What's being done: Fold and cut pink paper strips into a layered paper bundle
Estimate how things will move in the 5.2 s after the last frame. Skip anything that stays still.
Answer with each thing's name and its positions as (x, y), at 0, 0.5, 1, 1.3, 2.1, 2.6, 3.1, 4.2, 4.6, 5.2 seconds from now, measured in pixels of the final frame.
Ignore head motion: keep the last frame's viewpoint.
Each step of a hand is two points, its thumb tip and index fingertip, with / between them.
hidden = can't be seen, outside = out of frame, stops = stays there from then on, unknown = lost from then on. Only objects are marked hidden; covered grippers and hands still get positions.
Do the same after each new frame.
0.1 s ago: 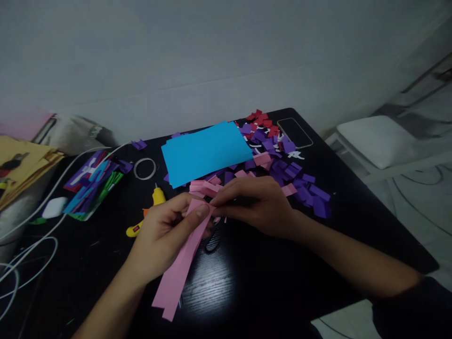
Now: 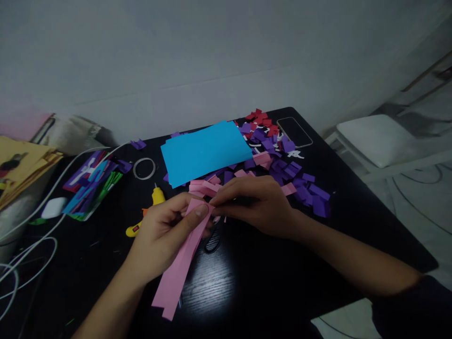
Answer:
long pink paper strips: (183, 259) (182, 254) (181, 249) (180, 252) (181, 251) (182, 261) (187, 250) (235, 322) outside outside
left hand: (206, 207)/(209, 219) (208, 209)/(210, 217) (209, 208)/(207, 211) (208, 210)/(209, 211) (207, 207)/(206, 209) (207, 204)/(209, 212) (209, 203)/(207, 216) (216, 331)/(213, 335) outside/(228, 338) outside
right hand: (213, 215)/(209, 209) (215, 216)/(210, 211) (214, 214)/(211, 212) (214, 214)/(212, 212) (211, 218)/(210, 209) (213, 213)/(216, 215) (213, 206)/(219, 208) (283, 302)/(273, 295) outside outside

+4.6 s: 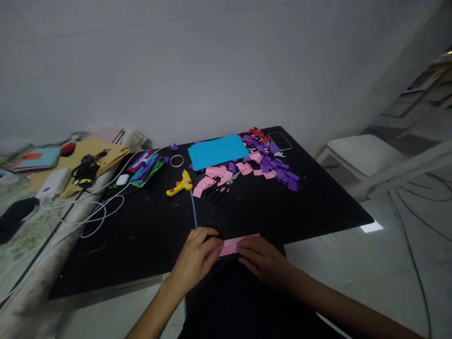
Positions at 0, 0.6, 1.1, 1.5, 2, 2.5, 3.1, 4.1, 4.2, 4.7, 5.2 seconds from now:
left hand: (219, 247)/(225, 246) (220, 266)/(229, 257) (220, 264)/(229, 254) (220, 265)/(230, 254) (224, 264)/(232, 255) (227, 261)/(233, 255) stops
right hand: (242, 256)/(233, 253) (247, 259)/(237, 257) (243, 257)/(234, 256) (243, 259)/(234, 256) (242, 258)/(233, 256) (243, 254)/(235, 258) (244, 254)/(234, 257) (245, 254)/(240, 257) (248, 253)/(242, 256) (249, 253)/(244, 255) (253, 251)/(249, 252)

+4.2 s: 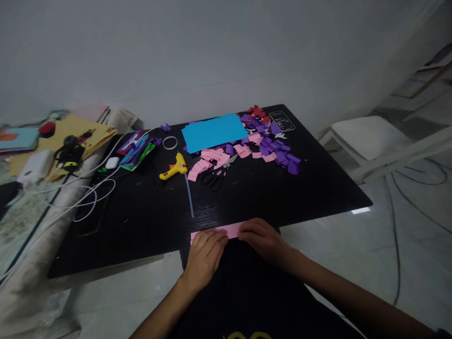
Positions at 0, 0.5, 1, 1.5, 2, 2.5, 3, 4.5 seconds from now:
right hand: (243, 236)/(238, 239) (245, 236)/(240, 238) (249, 234)/(245, 235) (252, 232)/(246, 231) (258, 230)/(256, 229) (253, 234)/(248, 231) (249, 234)/(241, 236) (249, 235)/(234, 232)

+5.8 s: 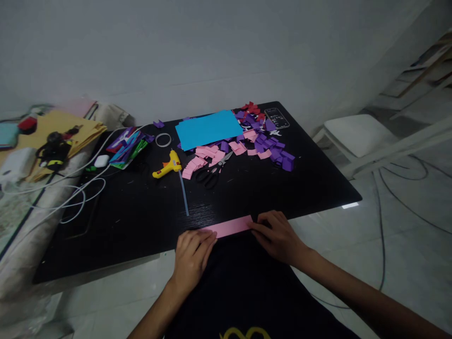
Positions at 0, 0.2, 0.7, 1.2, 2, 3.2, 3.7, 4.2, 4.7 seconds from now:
left hand: (212, 240)/(217, 234) (212, 241)/(217, 234) (210, 241)/(215, 235) (208, 242)/(214, 236) (207, 242)/(213, 237) (200, 245)/(206, 240) (199, 246)/(205, 241) (192, 247)/(198, 243) (193, 248)/(199, 242)
right hand: (255, 229)/(248, 224) (253, 230)/(249, 225) (249, 229)/(244, 230) (249, 229)/(245, 230) (252, 228)/(252, 229) (219, 238)/(214, 241) (214, 239)/(208, 240) stops

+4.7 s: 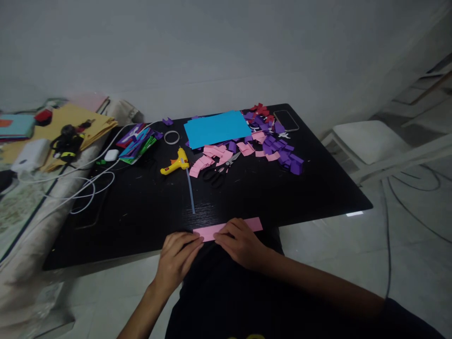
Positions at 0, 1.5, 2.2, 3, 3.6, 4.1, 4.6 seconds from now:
left hand: (198, 245)/(204, 239) (203, 243)/(210, 239) (206, 243)/(213, 236) (211, 243)/(217, 238) stops
right hand: (218, 239)/(215, 239) (223, 238)/(217, 239) (233, 236)/(227, 239) (225, 238)/(220, 239) (225, 237)/(217, 235) (226, 237)/(222, 234) (241, 233)/(242, 230)

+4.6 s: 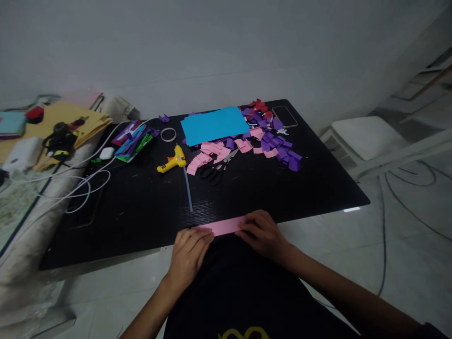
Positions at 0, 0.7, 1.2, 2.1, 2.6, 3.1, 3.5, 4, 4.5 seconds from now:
left hand: (209, 239)/(216, 234) (202, 239)/(218, 229) (204, 238)/(211, 231) (192, 240)/(194, 237) (211, 246)/(219, 235) (218, 247)/(224, 235) (220, 244)/(225, 228) (202, 247)/(208, 230) (200, 247)/(205, 231)
right hand: (239, 230)/(239, 228) (249, 227)/(250, 225) (248, 226)/(250, 225) (249, 226)/(251, 224) (240, 237)/(233, 229) (234, 244)/(222, 234) (251, 236)/(239, 229) (250, 235)/(242, 230) (205, 236)/(206, 237)

